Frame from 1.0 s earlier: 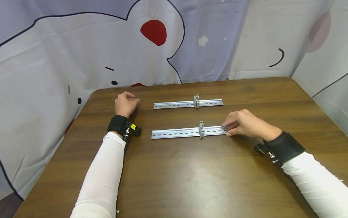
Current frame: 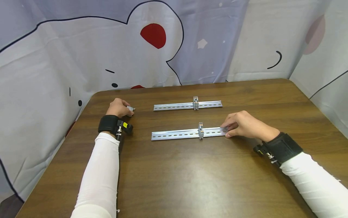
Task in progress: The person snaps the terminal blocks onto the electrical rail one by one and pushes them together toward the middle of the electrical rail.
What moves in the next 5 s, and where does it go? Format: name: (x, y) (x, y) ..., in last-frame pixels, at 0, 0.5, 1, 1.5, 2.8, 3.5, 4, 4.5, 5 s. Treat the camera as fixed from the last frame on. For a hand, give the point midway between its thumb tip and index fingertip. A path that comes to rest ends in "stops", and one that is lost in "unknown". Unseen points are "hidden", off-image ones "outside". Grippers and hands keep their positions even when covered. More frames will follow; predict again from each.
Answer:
small gray terminal block: (131, 109) (130, 118) (131, 125) (138, 138) (153, 136) (154, 135) stops
left hand: (131, 110) (131, 116) (130, 122) (140, 133) (151, 131) (152, 124) (155, 128) stops

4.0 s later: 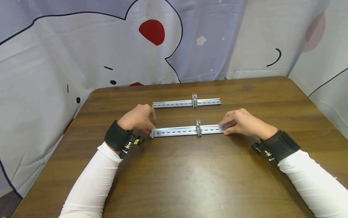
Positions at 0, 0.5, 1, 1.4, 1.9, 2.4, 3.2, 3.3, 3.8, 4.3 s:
small gray terminal block: (152, 133) (152, 131) (154, 130) (164, 131) (173, 130) (183, 130) (194, 129) (194, 129) (196, 129) (197, 129)
left hand: (153, 125) (152, 125) (152, 127) (162, 128) (171, 128) (180, 127) (192, 127) stops

